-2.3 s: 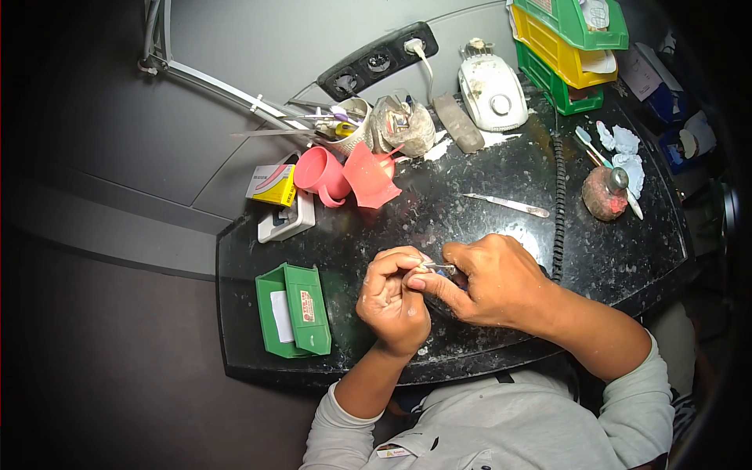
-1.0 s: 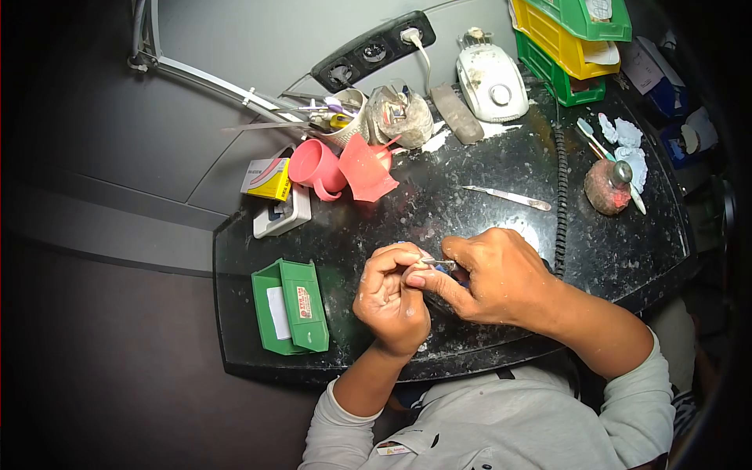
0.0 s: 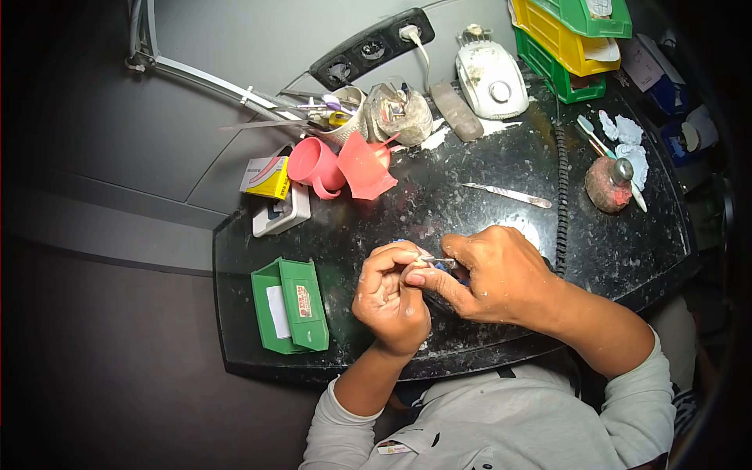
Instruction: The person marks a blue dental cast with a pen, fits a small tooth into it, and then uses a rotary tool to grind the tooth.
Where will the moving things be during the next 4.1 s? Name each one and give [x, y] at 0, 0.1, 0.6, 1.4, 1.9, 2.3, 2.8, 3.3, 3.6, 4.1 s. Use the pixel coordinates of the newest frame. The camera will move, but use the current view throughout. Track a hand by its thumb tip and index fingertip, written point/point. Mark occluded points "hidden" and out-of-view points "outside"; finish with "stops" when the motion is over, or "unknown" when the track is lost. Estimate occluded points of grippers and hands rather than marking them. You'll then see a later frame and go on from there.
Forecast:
rotary tool handpiece: [455, 264] [455, 264] [457, 261] [455, 263] [455, 264] [456, 264] [455, 262] [456, 262] [456, 262] [468, 244]
left hand: [417, 261]/[410, 251] [417, 261]/[410, 251] [413, 260]/[407, 249] [412, 259]/[409, 249] [412, 260]/[408, 249] [414, 259]/[409, 248] [414, 258]/[406, 247] [415, 259]/[409, 246] [415, 258]/[408, 247] [412, 248]/[406, 235]
right hand: [417, 276]/[463, 272] [417, 276]/[462, 271] [417, 277]/[463, 270] [418, 278]/[460, 266] [416, 278]/[458, 269] [417, 277]/[463, 270] [417, 276]/[464, 270] [417, 276]/[464, 267] [416, 274]/[464, 269] [429, 262]/[473, 253]

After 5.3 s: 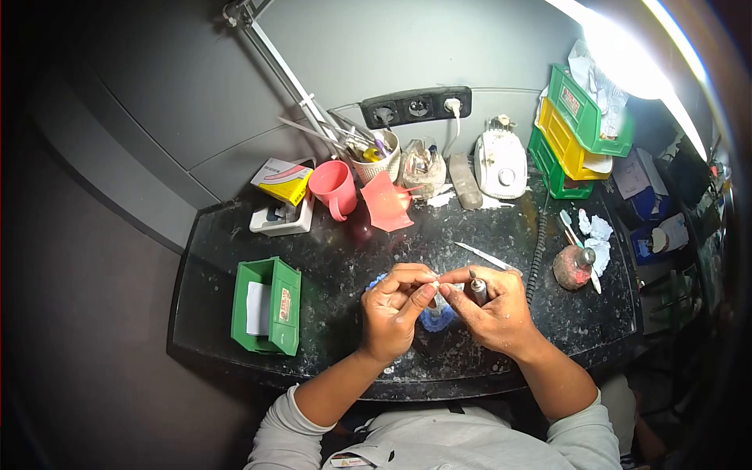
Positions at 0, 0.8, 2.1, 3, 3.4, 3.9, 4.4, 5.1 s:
small white artificial tooth: [436, 284] [415, 280] [433, 295] stops
rotary tool handpiece: [478, 289] [524, 249] [459, 300] stops
left hand: [431, 287]/[431, 279] [414, 275]/[413, 270] [432, 294]/[425, 284] [432, 294]/[424, 285] [427, 292]/[428, 284] stops
right hand: [445, 288]/[441, 280] [506, 248]/[502, 237] [423, 309]/[462, 310] [424, 308]/[462, 311] stops

